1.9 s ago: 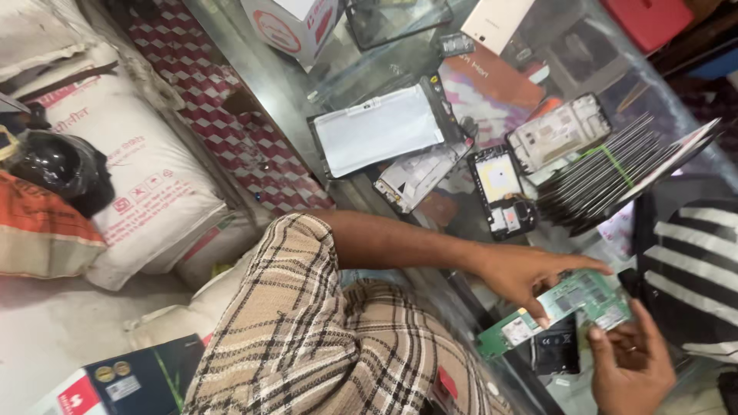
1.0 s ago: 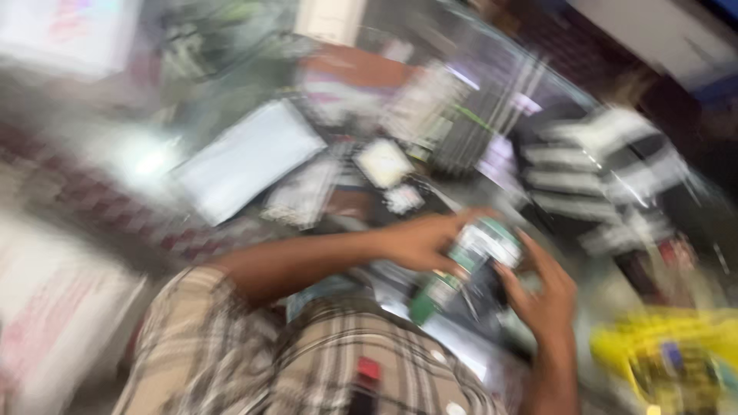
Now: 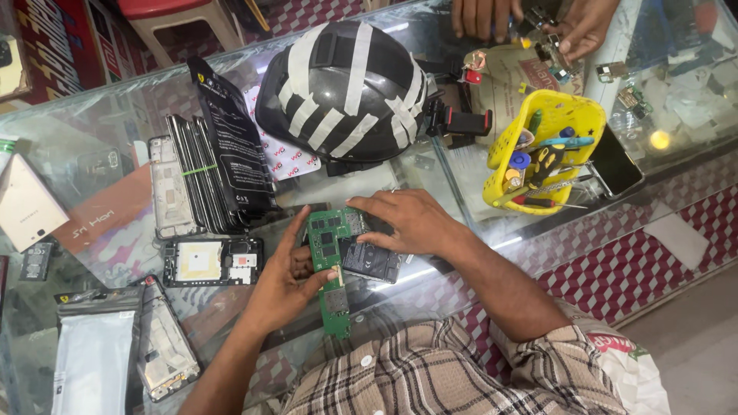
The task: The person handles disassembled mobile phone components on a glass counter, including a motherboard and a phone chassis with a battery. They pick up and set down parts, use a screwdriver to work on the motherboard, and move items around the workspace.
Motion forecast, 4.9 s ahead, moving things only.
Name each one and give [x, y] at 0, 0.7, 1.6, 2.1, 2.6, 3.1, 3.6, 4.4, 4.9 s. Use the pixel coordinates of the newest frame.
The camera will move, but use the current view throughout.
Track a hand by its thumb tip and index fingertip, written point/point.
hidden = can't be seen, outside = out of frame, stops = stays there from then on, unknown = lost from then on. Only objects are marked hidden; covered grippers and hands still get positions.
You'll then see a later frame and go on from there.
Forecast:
green L-shaped motherboard: [332, 265] [332, 268] [331, 267] [330, 270] [326, 274] [331, 279] stops
yellow plastic tool basket: [547, 153] [547, 153] [547, 153] [547, 153] [515, 165] [462, 171] stops
small circuit board with copper patch: [553, 58] [553, 58] [553, 58] [553, 58] [553, 58] [553, 58] [565, 68] [557, 87] [564, 78]
left hand: [334, 276]/[303, 206] [335, 276]/[305, 207] [336, 276]/[310, 206] [337, 277]/[311, 208] [339, 277]/[317, 212] [341, 282]/[322, 216] [342, 276]/[320, 225] [538, 88]/[545, 75] [556, 83]/[551, 68]
right hand: [361, 245]/[350, 201] [363, 244]/[353, 203] [367, 244]/[358, 203] [622, 177]/[632, 163] [540, 141]/[519, 124] [575, 71]/[588, 56] [568, 74]/[583, 64] [543, 85]/[546, 88] [556, 84]/[552, 93]

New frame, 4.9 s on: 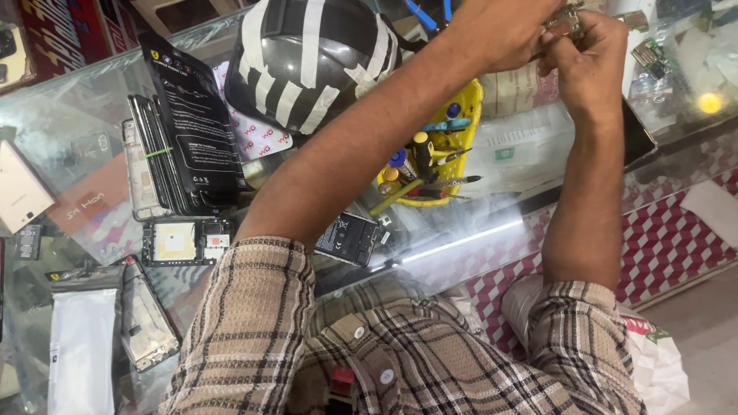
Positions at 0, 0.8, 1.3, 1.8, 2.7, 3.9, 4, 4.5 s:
small circuit board with copper patch: [563, 23] [551, 26] [527, 33] [517, 29] [507, 43] [506, 45] [506, 45] [495, 47]
left hand: [553, 31]/[547, 11] [511, 24]/[512, 11] [518, 21]/[505, 26] [516, 19]/[506, 19] [500, 34]/[503, 30] [500, 38]/[498, 32] [500, 38]/[501, 30] [494, 41]/[489, 45]
right hand: [551, 32]/[545, 45] [559, 28]/[566, 24] [535, 29]/[546, 23] [529, 26]/[536, 25] [519, 45]/[529, 37] [521, 45]/[528, 37] [517, 46]/[526, 38] [505, 48]/[515, 38]

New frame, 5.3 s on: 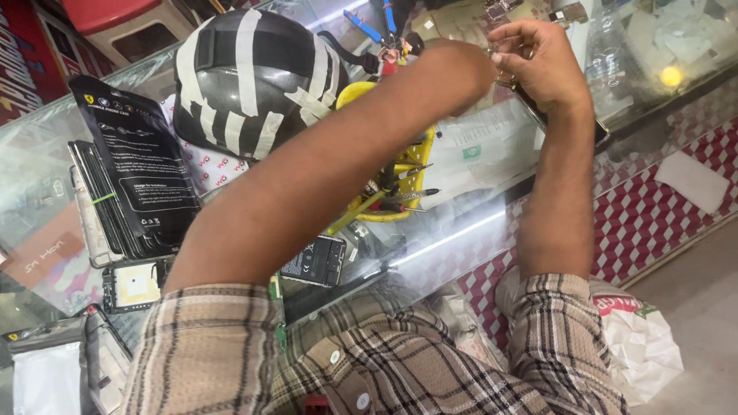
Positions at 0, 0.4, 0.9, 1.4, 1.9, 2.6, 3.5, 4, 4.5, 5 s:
black smartphone in clear case: [565, 115] [565, 115] [565, 115] [565, 115] [565, 115] [565, 115] [565, 115] [565, 115] [548, 96] [495, 142]
small circuit board with copper patch: [504, 71] [507, 70] [499, 66] [501, 58] [504, 62] [503, 66] [531, 43] [533, 36] stops
left hand: [459, 101]/[462, 94] [481, 76]/[481, 68] [471, 46]/[480, 38] [469, 47]/[473, 46] [475, 50]/[474, 48] [463, 65]/[467, 60] [467, 81]/[463, 80] [202, 285]/[201, 237] [161, 289]/[148, 285] [209, 276]/[201, 260]
right hand: [494, 59]/[492, 38] [497, 61]/[496, 42] [495, 53]/[504, 31] [499, 50]/[511, 30] [497, 51]/[507, 33] [490, 54]/[501, 41] [522, 52]/[530, 38] [424, 162]/[418, 134] [546, 134]/[580, 95] [498, 176]/[528, 142]

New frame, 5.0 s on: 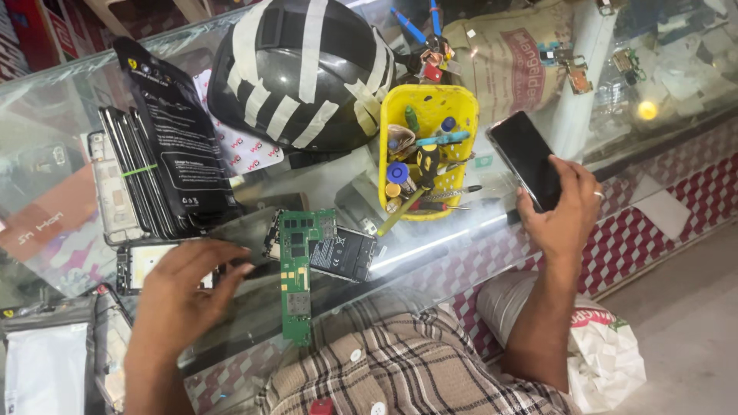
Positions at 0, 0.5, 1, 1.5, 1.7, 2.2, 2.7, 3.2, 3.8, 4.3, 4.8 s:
green L-shaped motherboard: [296, 271] [300, 271] [298, 270] [284, 242] [284, 241] [278, 239] [277, 224] [290, 228] [292, 212] [288, 212] [286, 208]
left hand: [246, 270]/[241, 252] [296, 301]/[285, 244] [302, 312]/[285, 237] [295, 308]/[262, 213] [291, 308]/[257, 217] [287, 308]/[250, 221] [257, 280]/[242, 217] [269, 278]/[249, 221] [253, 259]/[257, 228] [249, 255]/[258, 229] [250, 250]/[258, 228]
right hand: [521, 192]/[553, 162] [526, 188]/[559, 157] [521, 187]/[558, 159] [522, 209]/[547, 194] [386, 268]/[398, 240] [340, 265]/[340, 226] [348, 265]/[357, 230] [355, 281]/[354, 241] [357, 289]/[353, 234] [358, 293]/[355, 245] [359, 292]/[357, 247]

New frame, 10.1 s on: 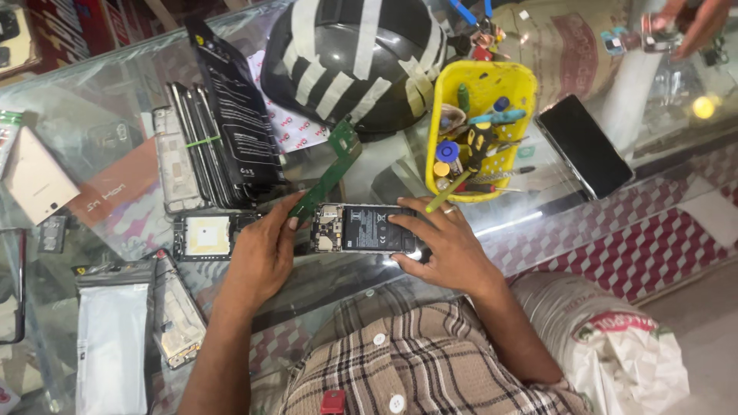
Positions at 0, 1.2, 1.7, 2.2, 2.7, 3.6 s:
left hand: [294, 218]/[300, 190] [298, 216]/[305, 188] [301, 220]/[307, 190] [301, 220]/[305, 190] [302, 220]/[306, 190] [311, 228]/[307, 194]

